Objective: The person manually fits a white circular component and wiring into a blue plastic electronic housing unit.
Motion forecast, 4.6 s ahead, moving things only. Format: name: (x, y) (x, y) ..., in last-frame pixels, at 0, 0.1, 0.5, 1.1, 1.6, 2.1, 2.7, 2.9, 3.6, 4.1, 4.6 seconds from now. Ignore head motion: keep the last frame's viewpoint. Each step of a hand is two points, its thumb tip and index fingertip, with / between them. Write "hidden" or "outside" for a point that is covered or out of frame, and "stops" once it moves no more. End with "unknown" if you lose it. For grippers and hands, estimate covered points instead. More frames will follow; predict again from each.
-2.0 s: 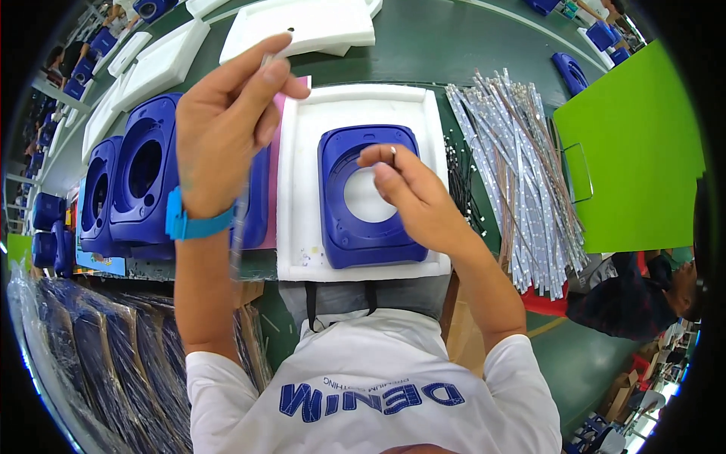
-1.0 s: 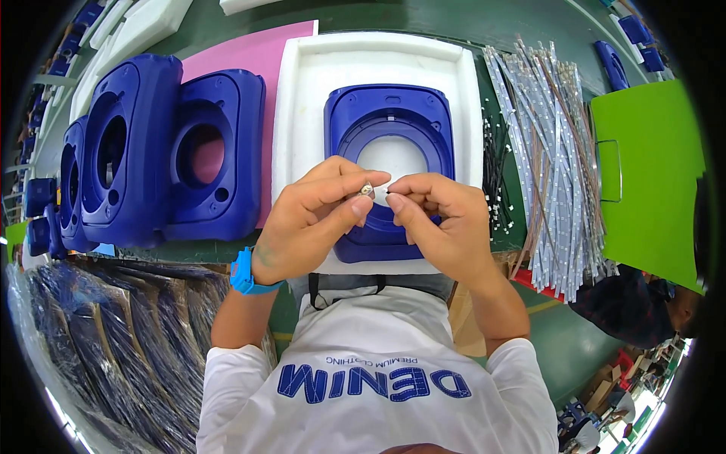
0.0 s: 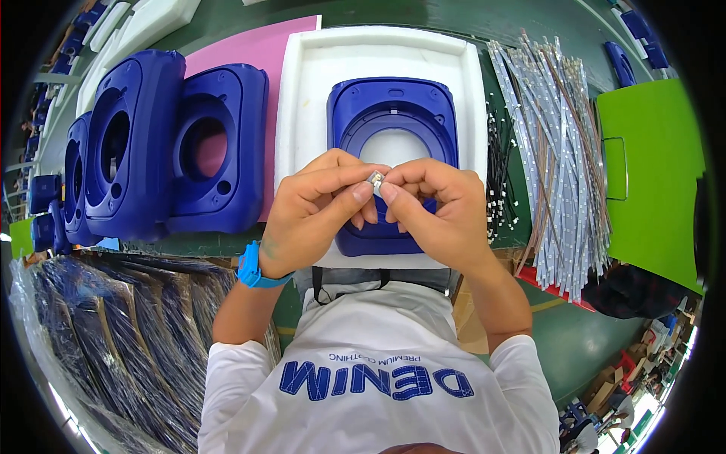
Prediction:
white LED strip: (372, 182) (372, 182) (373, 181) (360, 178) (348, 176) (383, 197) (286, 289) (277, 288) (388, 109) (368, 230) (388, 206)
black wire with white connectors: (382, 187) (382, 188) (381, 184) (401, 183) (417, 182) (408, 162) (390, 140) (389, 71) (405, 51) stops
left hand: (366, 192)/(386, 171) (365, 192)/(385, 169) (368, 191)/(384, 168) (373, 198)/(393, 180) (345, 186)/(348, 167) (377, 205)/(376, 197) (356, 154)/(359, 144) (359, 148)/(359, 133) (366, 127)/(373, 114) (380, 116)/(383, 106) (385, 109)/(386, 104)
right hand: (384, 192)/(382, 190) (385, 189)/(383, 187) (384, 187)/(382, 185) (385, 191)/(382, 191) (426, 142)/(421, 132) (411, 118)/(405, 114) (339, 72)/(373, 98) (367, 38)/(383, 49) (285, 328)/(260, 314) (468, 266)/(446, 240) (494, 164)/(498, 137)

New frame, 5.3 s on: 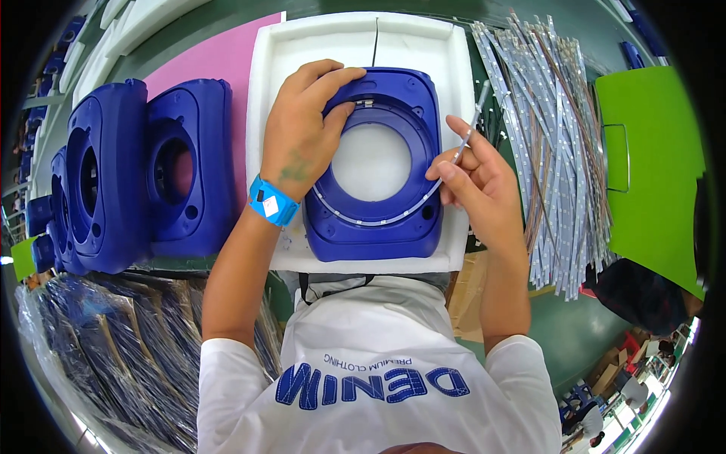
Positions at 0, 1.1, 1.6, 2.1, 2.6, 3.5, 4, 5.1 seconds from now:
blue plastic housing: (372, 165) (372, 165) (372, 165) (372, 165) (372, 165) (372, 165) (372, 165) outside
white LED strip: (363, 224) (368, 225) (369, 223) (371, 221) (372, 221) (369, 226) (372, 224) outside
left hand: (350, 106)/(359, 75) (380, 123)/(392, 111) (396, 123)/(392, 124) (379, 102)/(388, 73) (385, 101)/(394, 69) (363, 243)/(346, 225) (368, 232)/(349, 221) (315, 207)/(313, 189)
right hand: (442, 166)/(447, 124) (432, 167)/(424, 140) (425, 164)/(427, 144) (422, 164)/(425, 148) (422, 163)/(426, 148) (393, 275)/(388, 219) (369, 103)/(379, 67) outside

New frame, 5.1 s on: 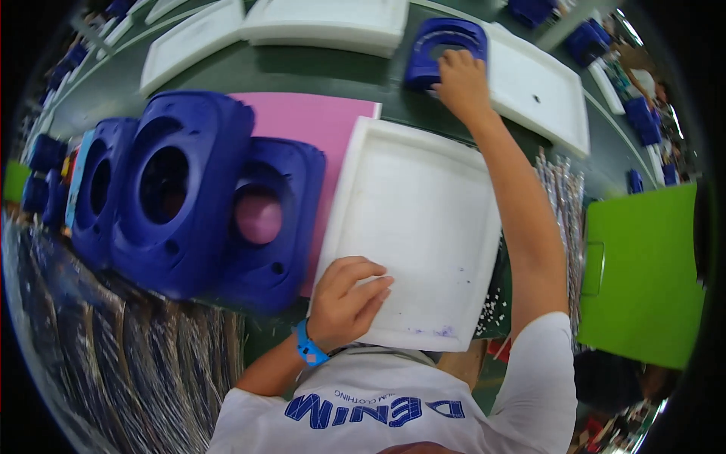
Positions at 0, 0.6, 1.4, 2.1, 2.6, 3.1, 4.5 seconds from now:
blue plastic housing: (447, 53) (532, 162) stops
blue plastic housing: (176, 191) (169, 163) (423, 261) stops
white LED strip: hidden hidden hidden hidden (570, 253) (549, 280) (412, 301)
black wire with white connectors: hidden hidden hidden (497, 261) (577, 253) hidden (421, 299)
left hand: (379, 290)/(386, 278) (211, 220)/(171, 186) (396, 338)/(444, 302) (391, 351)/(427, 298) (399, 337)/(420, 295) (391, 308)/(400, 253) (410, 306)/(432, 287)
right hand: (440, 86)/(444, 67) (408, 325)/(402, 293) (479, 258)/(488, 230) (500, 257)/(504, 263) (572, 249)/(577, 247) (553, 275)/(556, 272) (418, 313)/(414, 307)

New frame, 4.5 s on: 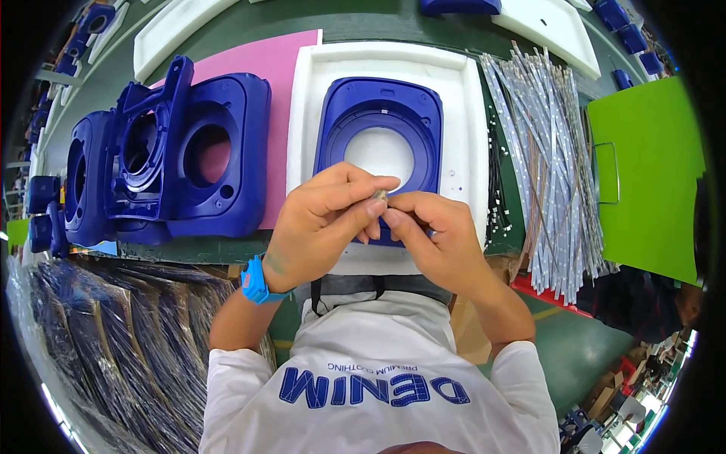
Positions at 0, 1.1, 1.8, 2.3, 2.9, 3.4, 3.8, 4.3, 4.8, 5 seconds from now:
white LED strip: (375, 199) (364, 225) (302, 244) (314, 264) (260, 273) (254, 273) (355, 158) (389, 122) (276, 252) (283, 252)
black wire with white connectors: (391, 200) (379, 230) (348, 205) (380, 223) (405, 167) (401, 167) (382, 143) (395, 66) (382, 61) (382, 61)
left hand: (374, 205)/(396, 178) (356, 236)/(376, 212) (320, 208)/(327, 185) (336, 222)/(343, 195) (373, 217)/(384, 202) (373, 214)/(383, 199) (344, 165)/(347, 152) (365, 146)/(378, 129) (366, 132)/(374, 121) (361, 130)/(369, 117)
right hand: (390, 216)/(386, 211) (377, 230)/(371, 239) (385, 250)/(373, 206) (425, 249)/(410, 227) (408, 130)/(400, 121) (408, 133)/(401, 126) (371, 84)/(377, 75) (408, 22)/(408, 20) (312, 313)/(287, 300) (287, 311)/(265, 298)

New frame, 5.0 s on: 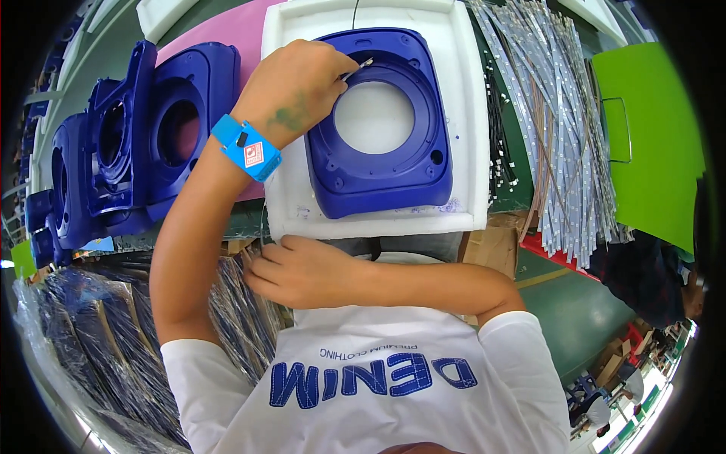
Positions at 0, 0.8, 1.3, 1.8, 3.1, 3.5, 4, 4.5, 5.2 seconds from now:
white LED strip: (263, 221) (377, 174) stops
left hand: (339, 81)/(348, 66) (355, 67)/(352, 65) (340, 70)/(346, 47) (368, 60)/(361, 30) (368, 79)/(372, 52) (371, 76)/(380, 66) (386, 74)/(382, 76) (354, 188)/(336, 166) (364, 201)/(351, 163)
right hand: (276, 284)/(252, 272) (505, 150)/(509, 123) (481, 114)/(486, 90) (475, 99)/(480, 74) (425, 110)/(415, 83) (424, 115)/(425, 95) (427, 111)/(428, 105) (394, 70)/(414, 56) (379, 64)/(393, 37)

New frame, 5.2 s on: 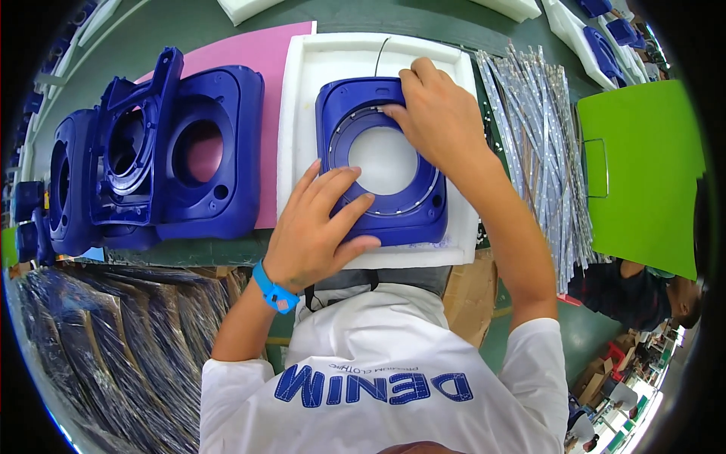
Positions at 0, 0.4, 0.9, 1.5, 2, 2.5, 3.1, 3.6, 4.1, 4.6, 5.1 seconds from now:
blue plastic housing: (381, 161) (385, 161) outside (433, 8) stops
blue plastic housing: (133, 142) (133, 142) (131, 138) (374, 132) (384, 164) stops
white LED strip: (385, 215) (371, 210) outside hidden hidden hidden hidden hidden hidden hidden hidden
white LED strip: hidden hidden hidden hidden hidden hidden (546, 154) (557, 163) (321, 221) (202, 260) (287, 314)
black wire with white connectors: hidden hidden hidden hidden hidden (488, 170) (556, 168) (562, 182) (373, 302) (383, 250) (384, 246)
left hand: (374, 240)/(365, 205) (221, 222)/(208, 194) (178, 171)/(139, 125) (290, 176)/(301, 126) (359, 217)/(362, 189) (356, 218)/(362, 198) (356, 218)/(362, 200) (357, 216)/(364, 198) (213, 110)/(210, 67) (63, 183)/(74, 114) (340, 227)/(372, 195)
right hand: (392, 113)/(407, 88) (391, 258)/(385, 209) (372, 0)/outside (422, 115)/(441, 67) (438, 177)/(446, 136) (488, 163)/(492, 167) (547, 159)/(558, 160) (552, 177)/(554, 179) (398, 286)/(401, 279) (394, 267)/(389, 256) (371, 240)/(367, 215)

